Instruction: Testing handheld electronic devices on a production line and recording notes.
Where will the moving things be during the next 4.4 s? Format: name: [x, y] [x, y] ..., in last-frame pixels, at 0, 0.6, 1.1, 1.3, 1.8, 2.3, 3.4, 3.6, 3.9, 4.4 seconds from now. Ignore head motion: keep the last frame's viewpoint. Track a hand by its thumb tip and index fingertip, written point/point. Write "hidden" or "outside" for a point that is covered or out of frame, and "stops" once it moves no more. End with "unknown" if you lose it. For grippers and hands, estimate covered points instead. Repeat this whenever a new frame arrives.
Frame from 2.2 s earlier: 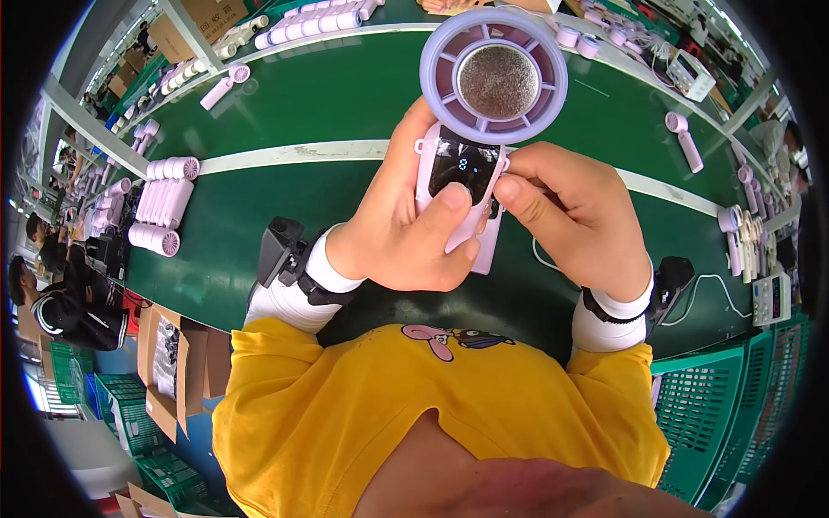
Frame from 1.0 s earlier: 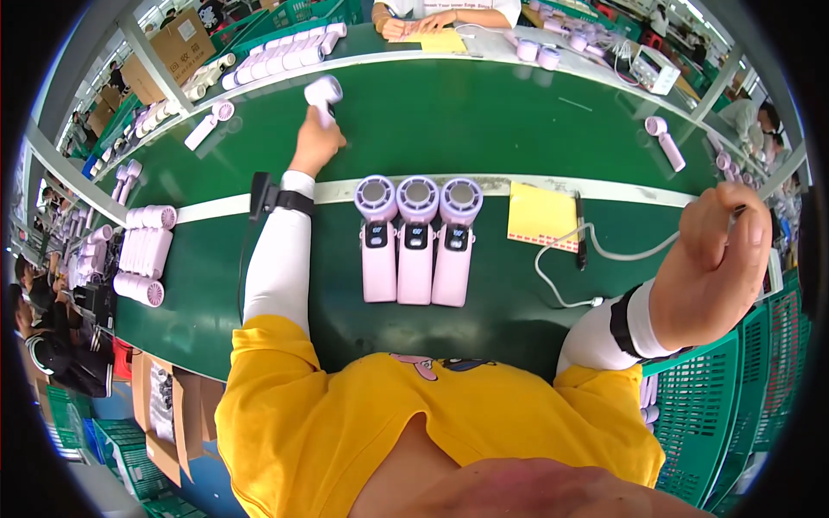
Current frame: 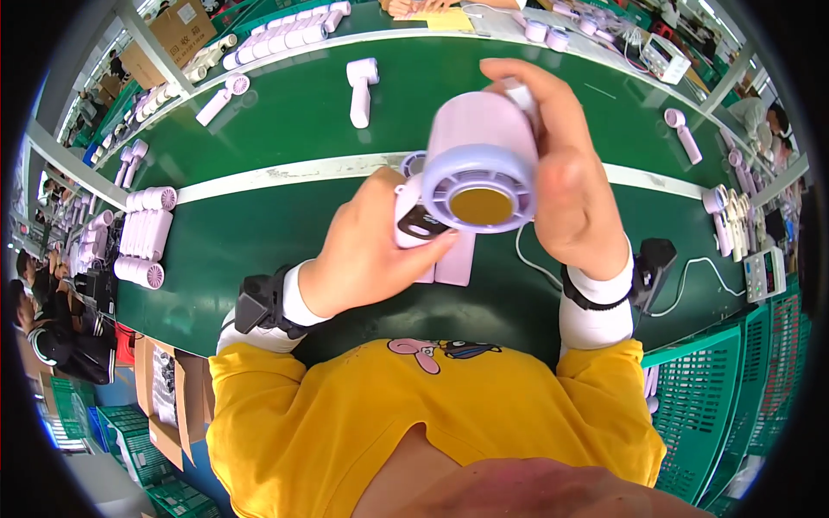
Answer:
lilac handheld fan: [440, 201] [448, 210] [457, 221] [204, 252] [160, 274] [360, 189] [399, 166] [382, 180] [131, 337] [324, 85]
white charging cable: [521, 243] [499, 245] [521, 225] [547, 205] [552, 211] [498, 260] [488, 252] [493, 259] [535, 210] [587, 196]
left hand: [442, 224]/[408, 173] [441, 211]/[428, 162] [456, 252]/[486, 214] [277, 317]/[236, 378] [148, 433]/[126, 359] [326, 185]/[392, 144] [406, 215]/[405, 102] [402, 217]/[390, 110] [126, 350]/[144, 234] [331, 91]/[331, 79]
right hand: [578, 141]/[521, 65] [534, 122]/[495, 92] [589, 158]/[548, 124] [607, 117]/[567, 111] [639, 110]/[598, 105] [483, 200]/[470, 209] [448, 197]/[449, 204] [460, 180]/[456, 175] [610, 119]/[580, 97] [764, 196]/[741, 145]

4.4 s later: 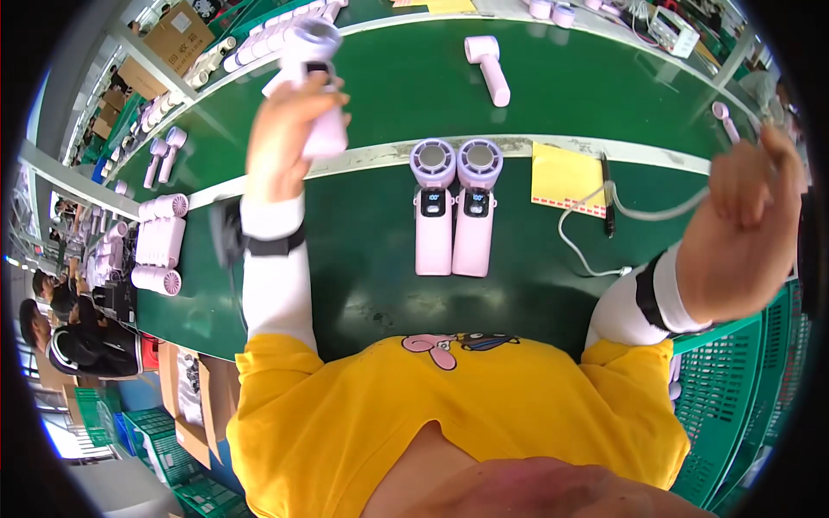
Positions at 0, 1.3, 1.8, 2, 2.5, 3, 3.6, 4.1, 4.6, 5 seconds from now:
lilac handheld fan: [317, 88] [403, 93] stops
lilac handheld fan: [433, 207] [417, 199] [428, 194] [453, 223] [449, 251] [445, 245] outside [292, 208] [372, 207] [442, 233]
white charging cable: [605, 188] [535, 209] [542, 200] [525, 258] [477, 125] [517, 250] [552, 260] [511, 263] [454, 251] [510, 290]
left hand: [331, 90]/[330, 77] [433, 204]/[409, 201] [455, 230]/[418, 201] [473, 261]/[432, 223] [463, 228]/[462, 189] [475, 297]/[494, 219] [197, 488]/[172, 412] [293, 220]/[344, 152] [371, 253]/[421, 145] [412, 258]/[436, 148]
right hand: [790, 191]/[767, 133] [586, 83]/[553, 77] [573, 106]/[541, 70] [554, 163]/[521, 71] [528, 99]/[450, 116] [542, 106]/[514, 84] [507, 119]/[504, 111] [488, 162]/[492, 171] [462, 251]/[476, 253] [496, 216]/[506, 223]

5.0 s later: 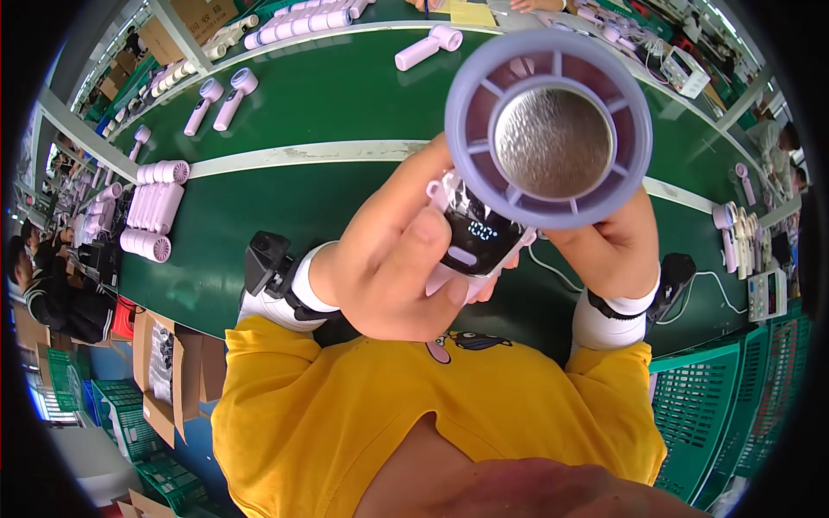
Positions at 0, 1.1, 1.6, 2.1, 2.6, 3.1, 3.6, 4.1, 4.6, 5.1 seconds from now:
lilac handheld fan: [499, 201] [460, 154] [449, 158] [154, 318] [399, 53] [457, 79] stops
lilac handheld fan: [482, 217] [482, 217] [482, 217] [482, 217] [482, 217] [482, 217] [464, 169] [487, 203] [485, 188] [159, 297]
white charging cable: [541, 262] [519, 242] [522, 255] [602, 207] [628, 194] [640, 202] [576, 205] [540, 269] [580, 224] [603, 195]
left hand: [462, 223]/[491, 137] [440, 226]/[452, 105] [447, 212]/[428, 82] [248, 515]/[144, 480] [401, 71]/[402, 59] [491, 152]/[482, 133] [489, 214]/[474, 195] [491, 222]/[470, 173] [504, 242]/[507, 180] [149, 388]/[132, 354]
right hand: [540, 196]/[541, 207] [495, 185]/[497, 196] [482, 191]/[479, 185] [679, 154]/[658, 135] [773, 194]/[749, 154] [792, 220]/[767, 177] [660, 107]/[639, 110] [607, 184]/[540, 95] [573, 100]/[560, 92] [704, 110]/[672, 109]

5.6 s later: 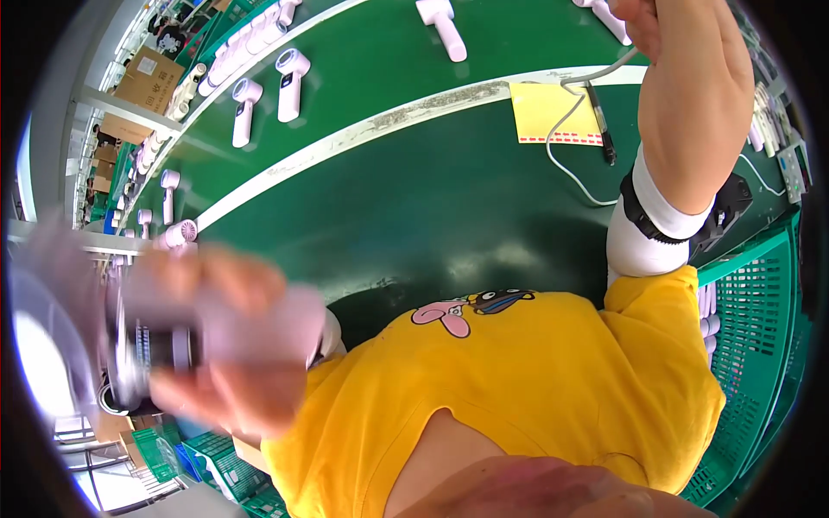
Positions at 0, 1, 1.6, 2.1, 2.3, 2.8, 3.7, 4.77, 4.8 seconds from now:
lilac handheld fan: [162, 339] [103, 382] [119, 421] [132, 431] [162, 453] [162, 446] [286, 204] [139, 423] [170, 432]
white charging cable: [575, 101] [538, 183] [480, 130] [472, 128] [472, 134] [469, 141] [452, 145] stops
left hand: [185, 399]/[140, 304] [104, 411]/[84, 383] [116, 434]/[102, 420] [119, 437]/[79, 398] [110, 423]/[85, 382] [152, 478]/[116, 465] [281, 204]/[299, 195] [129, 463]/[93, 433] [128, 475]/[95, 451]
right hand: outside [455, 70]/[461, 58] [361, 264]/[380, 249] [368, 278]/[377, 263] [372, 284]/[375, 267] [365, 284]/[367, 267] [569, 90]/[581, 78] [539, 104]/[552, 103] [538, 105]/[551, 104]

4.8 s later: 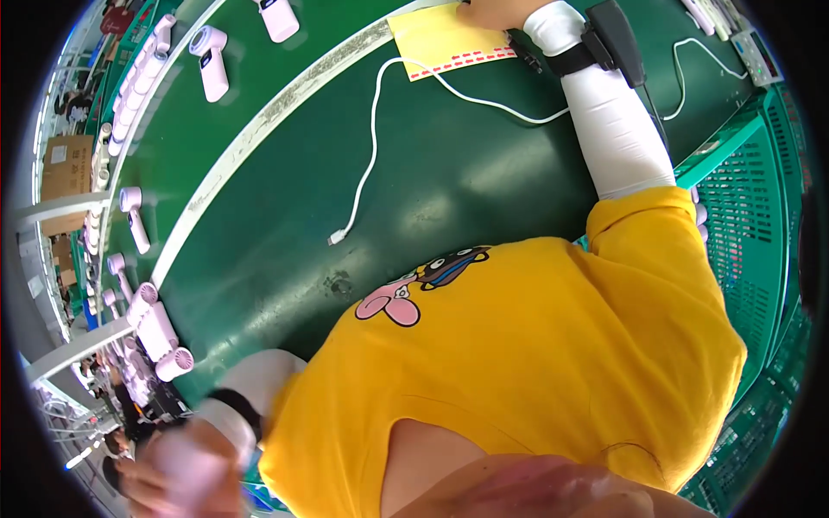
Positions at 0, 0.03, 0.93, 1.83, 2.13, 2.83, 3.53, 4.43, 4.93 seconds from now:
lilac handheld fan: [181, 477] [217, 472] [232, 468] [183, 475] [82, 380] outside outside [180, 325] [278, 205]
left hand: outside/[146, 513] outside [175, 504]/[133, 500] [160, 509]/[110, 489] [64, 404]/[52, 355] unknown
right hand: [463, 10]/[475, 8] [462, 11]/[475, 9] [458, 7]/[470, 9] [457, 9]/[467, 6] [460, 11]/[473, 10] [466, 14]/[478, 3] [457, 7]/outside [415, 17]/outside [234, 125]/[232, 128]

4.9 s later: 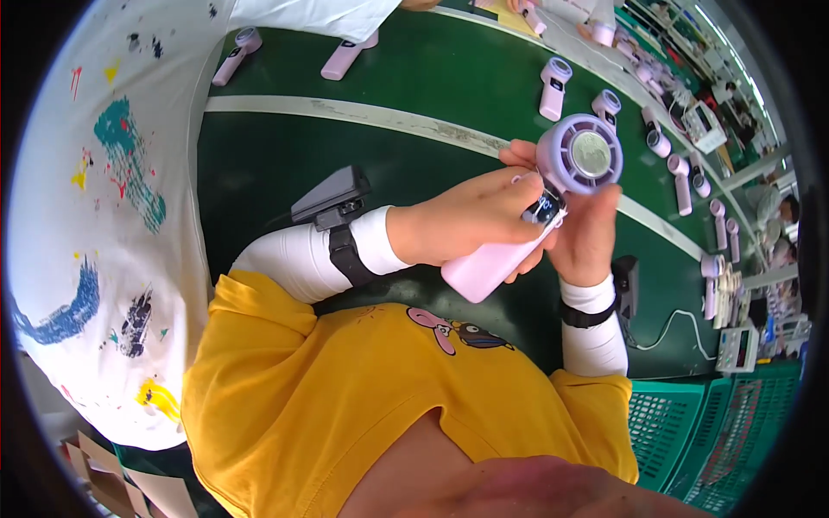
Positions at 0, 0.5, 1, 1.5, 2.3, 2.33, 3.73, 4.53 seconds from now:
lilac handheld fan: [538, 207] [766, 325] [741, 417] [764, 382] [742, 415] [737, 416] [632, 267] hidden
white charging cable: [547, 196] [552, 205] [557, 205] [562, 209] [574, 220] [574, 221] hidden [654, 274]
left hand: [546, 225]/[556, 217] [518, 221]/[515, 212] [503, 221]/[501, 216] [501, 216]/[504, 213] [509, 233]/[517, 234] [509, 233]/[517, 233] [625, 280]/[634, 251] unknown
right hand: [617, 194]/[533, 146] [775, 400]/[796, 313] unknown

